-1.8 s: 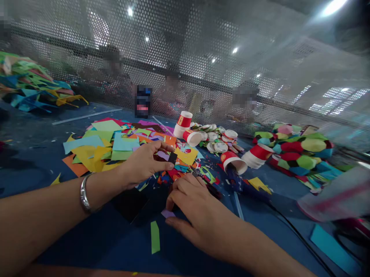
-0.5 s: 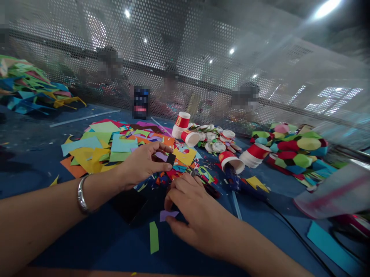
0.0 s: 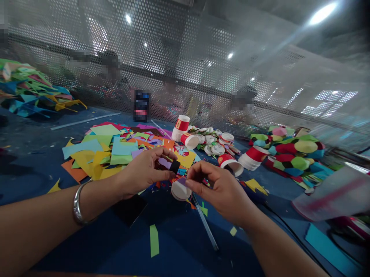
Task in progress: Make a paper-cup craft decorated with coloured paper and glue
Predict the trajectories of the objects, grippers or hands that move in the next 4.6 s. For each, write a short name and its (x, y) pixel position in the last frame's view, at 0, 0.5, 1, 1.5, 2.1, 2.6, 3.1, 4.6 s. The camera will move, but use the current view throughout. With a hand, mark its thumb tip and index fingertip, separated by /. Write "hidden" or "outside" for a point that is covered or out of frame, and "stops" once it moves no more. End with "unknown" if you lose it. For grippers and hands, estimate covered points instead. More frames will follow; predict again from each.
black paper cutout with rounded purple tab: (172, 165) (176, 172) (176, 172) (176, 171) (176, 165) (189, 155) (185, 157) (182, 163)
small pointed purple paper piece: (183, 183) (184, 181) (183, 180) (183, 180) (183, 175) (196, 162) (192, 165) (187, 169)
white round paper cup base: (180, 191) (180, 191) (180, 191) (180, 191) (180, 191) (183, 190) (181, 171) (184, 168)
left hand: (179, 176)/(176, 160) (183, 185)/(183, 168) (184, 182)/(183, 168) (184, 182)/(181, 170) (180, 170)/(178, 158) (176, 201)/(175, 184) (172, 177)/(176, 179) (176, 177)/(177, 180)
right hand: (186, 180)/(188, 183) (184, 179)/(187, 180) (183, 179)/(187, 180) (181, 180)/(186, 181) (187, 176)/(188, 176) (200, 163)/(201, 163) (196, 168)/(197, 166) (192, 172)/(193, 168)

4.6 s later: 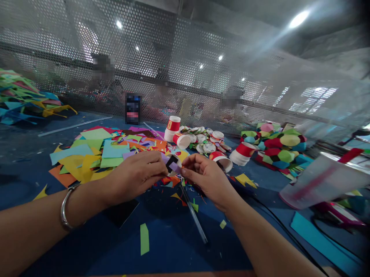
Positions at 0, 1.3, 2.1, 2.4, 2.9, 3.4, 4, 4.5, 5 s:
black paper cutout with rounded purple tab: (171, 162) (172, 169) (165, 161) (165, 161) (166, 160) (164, 160) (166, 169) (163, 191) (163, 195)
small pointed purple paper piece: (176, 167) (180, 174) (171, 167) (171, 168) (171, 167) (170, 167) (173, 175) (172, 192) (173, 196)
white round paper cup base: (171, 165) (172, 174) (166, 165) (167, 166) (168, 165) (167, 164) (170, 171) (166, 192) (166, 196)
left hand: (165, 175)/(167, 178) (167, 179)/(162, 175) (168, 169)/(160, 153) (167, 168)/(162, 157) (170, 169)/(163, 158) (169, 169)/(164, 155) (173, 179)/(166, 161) (134, 130)/(132, 132) unknown
right hand: (180, 170)/(182, 166) (178, 165)/(181, 168) (174, 170)/(177, 177) (173, 170)/(178, 179) (174, 169)/(179, 180) (175, 169)/(177, 174) (168, 184)/(171, 165) (168, 205)/(165, 184) (168, 211)/(165, 188)

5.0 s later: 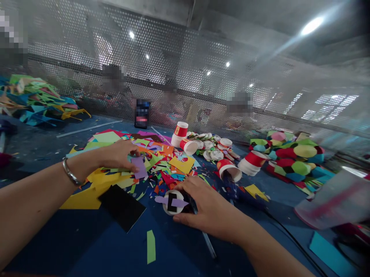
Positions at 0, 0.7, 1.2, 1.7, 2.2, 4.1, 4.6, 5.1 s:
right hand: (175, 219)/(173, 195) (180, 199)/(179, 188) (193, 175)/(191, 179) (195, 173)/(193, 179) (193, 175)/(191, 181) (190, 177)/(190, 183) stops

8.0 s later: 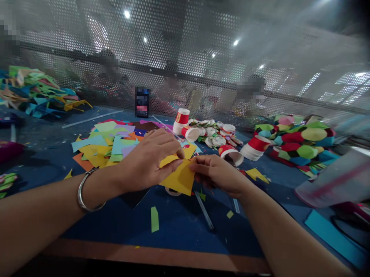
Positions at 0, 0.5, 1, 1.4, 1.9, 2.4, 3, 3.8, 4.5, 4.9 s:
black paper cutout with rounded purple tab: hidden hidden hidden hidden hidden (162, 177) (166, 183) (159, 196) hidden hidden
white round paper cup base: (173, 190) hidden hidden hidden (175, 183) (175, 166) (178, 173) (175, 190) stops
yellow paper sheet: (179, 174) (185, 186) (184, 184) (182, 184) (180, 176) (160, 167) (164, 180) (163, 194) (170, 194) (172, 194)
left hand: (180, 159)/(182, 161) (175, 198)/(172, 198) (174, 192)/(173, 197) (173, 189)/(168, 192) (169, 183)/(170, 183) (171, 158)/(171, 158) (173, 163)/(172, 164) (174, 187)/(179, 176) (175, 195)/(187, 183) (179, 198)/(187, 180)
right hand: (187, 165)/(193, 172) (188, 176)/(196, 183) (185, 174)/(193, 182) (186, 172)/(190, 179) (186, 168)/(191, 176) (193, 152)/(188, 161) (181, 170)/(188, 175) (193, 180)/(199, 188) (222, 208)/(225, 219) (226, 211)/(228, 221)

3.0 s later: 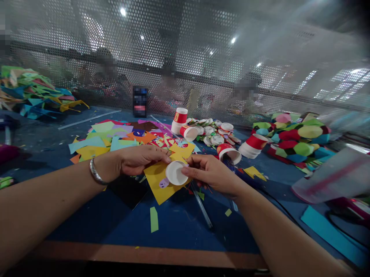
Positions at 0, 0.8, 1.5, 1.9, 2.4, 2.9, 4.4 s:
black paper cutout with rounded purple tab: (164, 183) (158, 197) hidden hidden (179, 208) stops
white round paper cup base: (177, 173) (174, 191) (175, 188) (175, 188) (179, 190) stops
yellow paper sheet: (163, 181) (162, 193) (169, 193) (170, 194) (180, 194) (166, 193) (166, 193)
blue hot glue gun: (243, 177) (243, 177) (243, 177) (243, 177) (243, 177) (243, 177) (261, 176)
red and white paper cup: (229, 154) (229, 154) (229, 154) (229, 154) (229, 154) (229, 154) (238, 162)
left hand: (171, 164)/(170, 165) (173, 188)/(177, 176) (174, 195)/(185, 183) (178, 198)/(186, 180) (188, 203)/(182, 185) stops
right hand: (180, 171)/(187, 175) (191, 180)/(198, 187) (220, 207)/(224, 217) (224, 210)/(226, 219) (222, 209)/(224, 220) (227, 206)/(230, 215) (256, 180)/(255, 175)

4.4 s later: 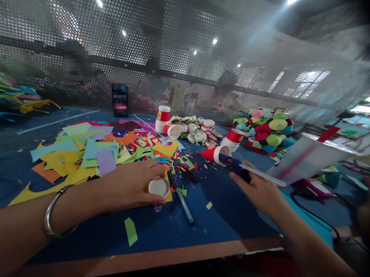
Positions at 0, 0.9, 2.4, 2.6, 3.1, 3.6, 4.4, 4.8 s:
blue hot glue gun: (236, 166) (223, 174) (224, 180) (215, 180) (201, 175) (197, 172) (197, 177) (202, 183)
red and white paper cup: (217, 155) (215, 159) (198, 151) stops
left hand: (166, 202)/(163, 184) (180, 183)/(181, 166) (160, 188)/(160, 171) (162, 196)/(157, 176) (162, 197)/(157, 182) stops
right hand: (233, 171)/(233, 167) (228, 182)/(222, 171) (221, 188)/(222, 191) (211, 189)/(210, 191) (200, 183)/(197, 187) (197, 181)/(193, 184) (198, 186)/(197, 190) (201, 194)/(205, 201)

